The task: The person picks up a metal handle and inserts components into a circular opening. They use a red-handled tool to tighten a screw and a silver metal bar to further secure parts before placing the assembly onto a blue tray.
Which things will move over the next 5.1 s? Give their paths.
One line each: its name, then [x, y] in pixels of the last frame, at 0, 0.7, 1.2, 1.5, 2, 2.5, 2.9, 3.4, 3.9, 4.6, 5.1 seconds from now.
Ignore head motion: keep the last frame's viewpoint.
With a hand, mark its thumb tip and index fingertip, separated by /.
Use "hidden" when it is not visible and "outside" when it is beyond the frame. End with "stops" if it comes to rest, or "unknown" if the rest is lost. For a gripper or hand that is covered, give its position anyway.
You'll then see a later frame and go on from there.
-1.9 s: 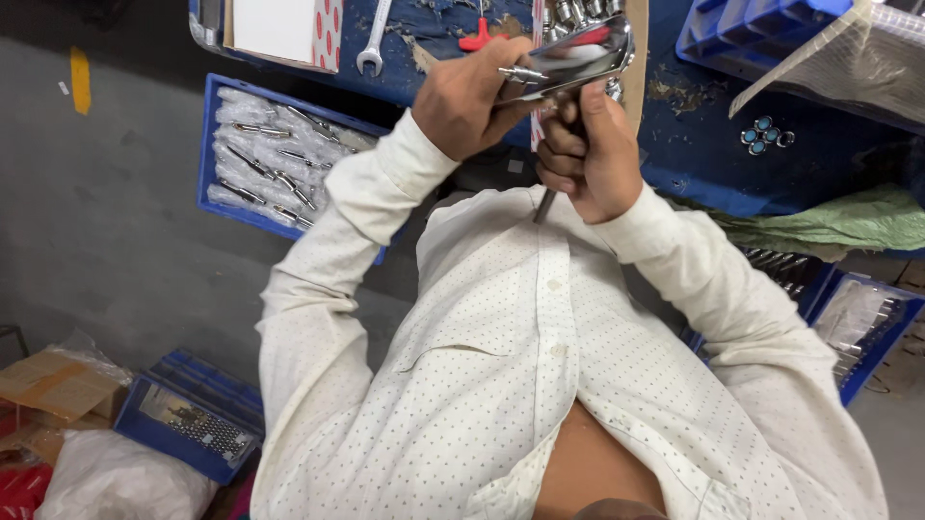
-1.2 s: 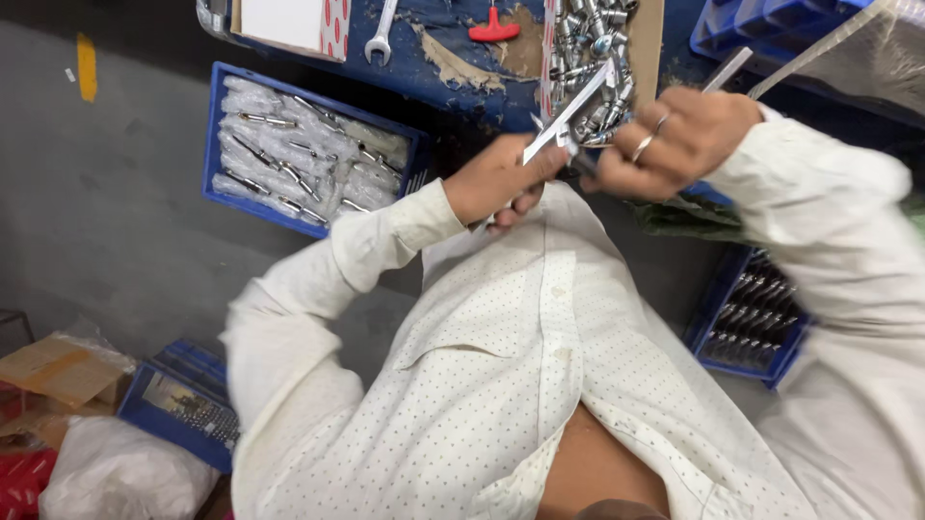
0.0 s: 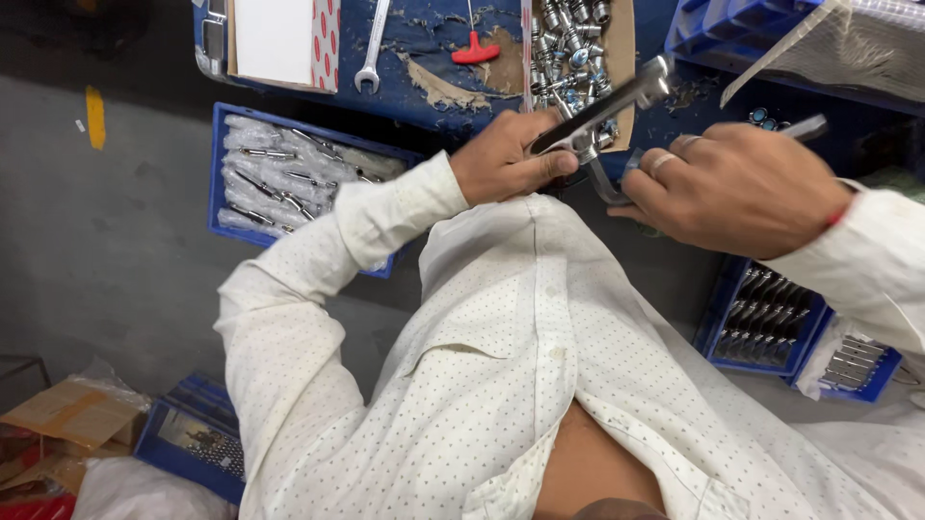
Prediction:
chrome faucet handle: [585, 121] [572, 79] [529, 110] [543, 144] [530, 180] [548, 229] [548, 228] [549, 223] [573, 189] [522, 155] [529, 156]
large steel L-shaped hex key: [694, 170] [600, 183] [610, 152] [595, 193] [575, 230] [574, 310] [572, 314] [597, 283] [604, 273] [696, 213] [655, 189]
left hand: [578, 172]/[565, 162] [557, 111]/[549, 83] [550, 168]/[534, 164] [547, 210]/[529, 197] [517, 243]/[511, 225] [517, 273]/[526, 256] [526, 267]/[528, 258] [542, 265]/[549, 260] [562, 234]/[576, 213] [530, 187]/[539, 169] [534, 190]/[549, 171]
right hand: [639, 212]/[674, 181] [639, 105]/[617, 155] [586, 159]/[613, 174] [579, 208]/[624, 181] [575, 255]/[596, 223] [576, 336]/[591, 316] [573, 335]/[593, 325] [579, 305]/[601, 330] [585, 281]/[590, 297] [633, 200]/[632, 199] [636, 184]/[640, 180]

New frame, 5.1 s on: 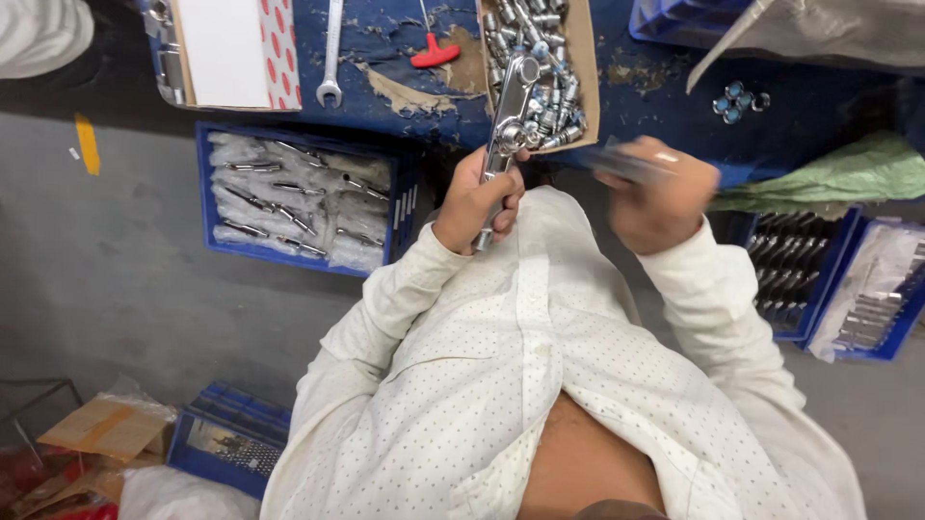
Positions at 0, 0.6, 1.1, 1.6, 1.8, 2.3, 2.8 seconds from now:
chrome faucet handle: [504, 142] [504, 140] [513, 157] [520, 191] [543, 201] [547, 196] [544, 124]
large steel L-shaped hex key: [636, 165] [580, 170] [584, 206] [586, 244] [597, 252] [606, 224] [616, 151]
left hand: [513, 177]/[527, 155] [511, 193]/[520, 170] [515, 215]/[522, 197] [510, 245]/[528, 229] [520, 253]/[541, 237] [533, 244]/[553, 231] [531, 176]/[539, 168]
right hand: [616, 161]/[619, 157] [593, 194]/[597, 223] [580, 223]/[607, 218] [580, 270]/[594, 276] [580, 286]/[614, 287] [581, 265]/[602, 286] [601, 188]/[605, 204]

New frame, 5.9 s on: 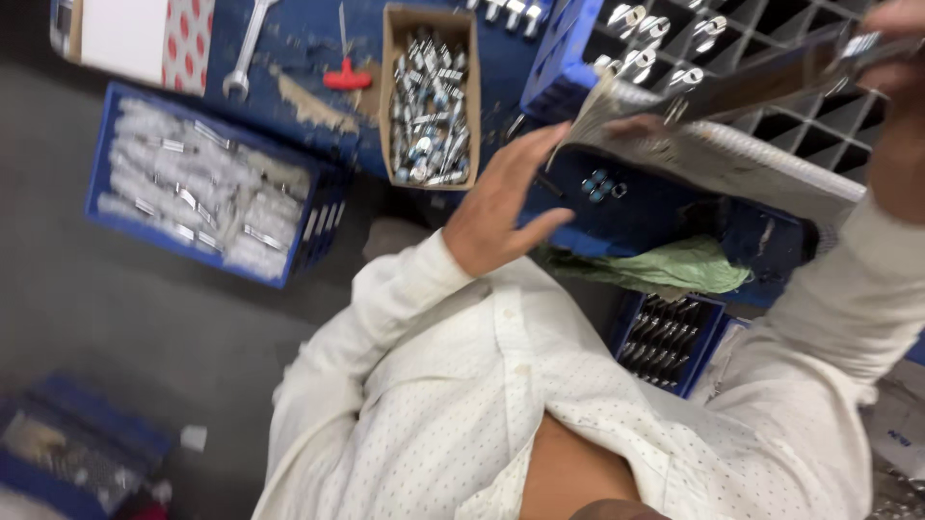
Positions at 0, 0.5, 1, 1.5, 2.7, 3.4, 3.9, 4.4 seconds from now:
chrome faucet handle: [766, 81] [455, 198] [275, 152] [320, 144] [271, 167] [302, 148] [296, 139] [311, 144]
large steel L-shaped hex key: [542, 176] [542, 176] [530, 148] [517, 118] hidden [515, 172] stops
red T-handle hex driver: [347, 77] [347, 77] [347, 77] [347, 77] [352, 63] [331, 213] [343, 207] [361, 201]
left hand: [558, 213]/[551, 135] [417, 221]/[415, 191] [239, 127]/[298, 113] [280, 136]/[356, 107] [227, 166]/[306, 153] [271, 151]/[334, 143] [274, 152]/[325, 144] [288, 148]/[341, 144]
right hand: [879, 59]/[877, 41] [543, 170]/[543, 160] [467, 126]/[464, 114] [515, 126]/[520, 124] [370, 79]/[375, 61] [338, 204]/[321, 171] [331, 190]/[321, 169] [349, 182]/[340, 165]

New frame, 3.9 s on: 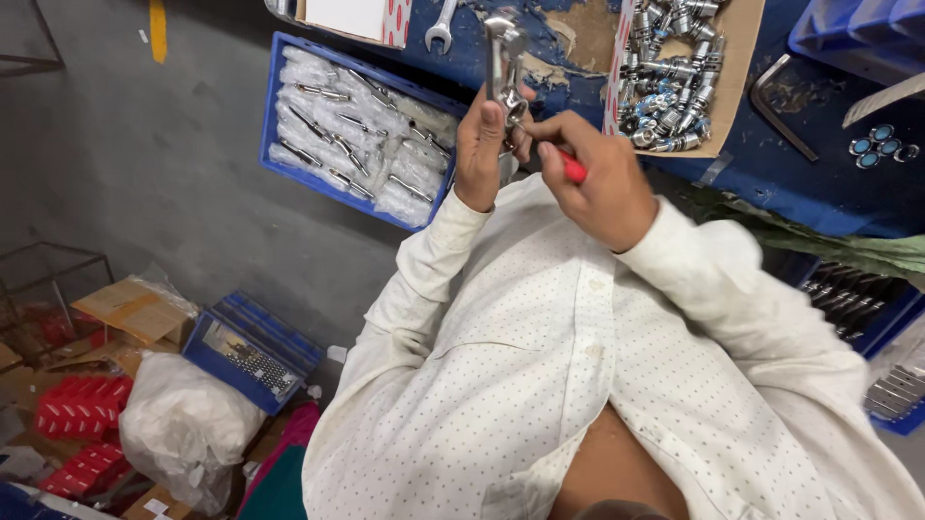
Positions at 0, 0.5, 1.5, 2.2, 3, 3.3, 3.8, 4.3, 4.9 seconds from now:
chrome faucet handle: [503, 92] [520, 97] [531, 99] [545, 91] [512, 77] [485, 81] [552, 118] [565, 123] [554, 130]
red T-handle hex driver: [568, 166] [595, 159] [596, 160] [611, 159] [721, 150] [712, 154] [644, 209] [608, 206] [611, 195]
left hand: [486, 108]/[527, 95] [502, 103]/[546, 94] [516, 106]/[555, 95] [534, 114]/[539, 84] [501, 113]/[484, 86] [499, 105]/[513, 78] [524, 143]/[579, 132] [540, 141]/[584, 141] [526, 133]/[578, 152]
right hand: [544, 147]/[535, 125] [570, 137]/[563, 119] [571, 137]/[578, 119] [583, 144]/[579, 127] [679, 124]/[668, 115] [672, 123]/[664, 116] [608, 180]/[603, 164] [589, 178]/[594, 158] [583, 172]/[590, 155]

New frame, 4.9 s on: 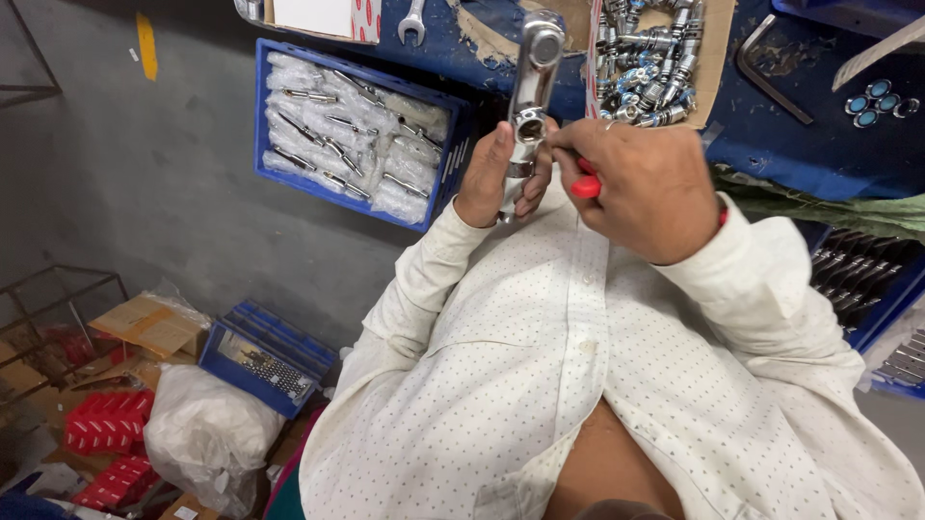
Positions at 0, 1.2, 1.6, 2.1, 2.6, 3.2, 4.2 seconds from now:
chrome faucet handle: [529, 116] [524, 119] [523, 112] [532, 96] [537, 90] [508, 90] [472, 109]
red T-handle hex driver: [585, 181] [573, 179] [569, 174] [595, 175] [611, 190] [779, 133] [517, 21]
left hand: [499, 122]/[557, 136] [496, 119]/[547, 159] [498, 117]/[547, 142] [512, 123]/[550, 128] [513, 126]/[543, 120] [475, 85]/[537, 121] [478, 133]/[493, 127]
right hand: [559, 158]/[564, 140] [551, 159]/[550, 137] [556, 148]/[556, 123] [570, 137]/[573, 120] [571, 163]/[571, 138] [725, 95]/[712, 100] unknown

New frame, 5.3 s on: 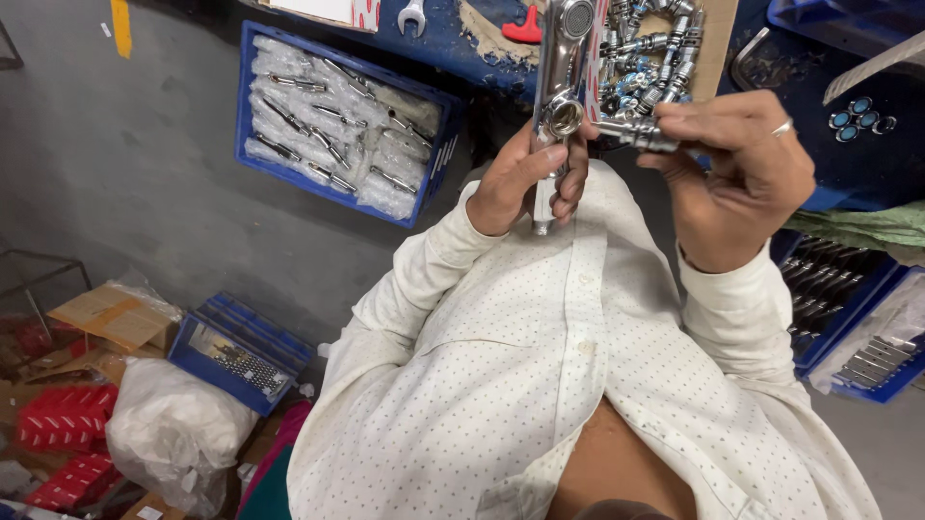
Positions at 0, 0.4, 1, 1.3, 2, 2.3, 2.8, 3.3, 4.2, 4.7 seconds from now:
chrome faucet handle: [558, 110] [577, 109] [604, 108] [649, 132] [701, 136] [668, 106] [713, 125] [690, 121] [640, 176] [597, 94]
chrome valve cartridge: [636, 134] [587, 125] [616, 131] [620, 145] [666, 146] [660, 126] [693, 139] [664, 129] [615, 164] [599, 108]
left hand: [557, 149]/[589, 137] [577, 164]/[596, 113] [597, 167]/[590, 107] [612, 167]/[622, 115] [639, 183]/[689, 99] [644, 173]/[662, 74] [673, 185]/[713, 92] [652, 172]/[678, 89] [604, 166]/[655, 106] [580, 108]/[629, 103]
right hand: [656, 135]/[670, 121] [608, 136]/[608, 129] [630, 125]/[630, 128] [667, 114]/[629, 138] [705, 110]/[674, 112] [703, 122]/[669, 117] [738, 127]/[692, 109] [730, 100]/[697, 95] [653, 136]/[621, 167] [733, 83]/[758, 69]

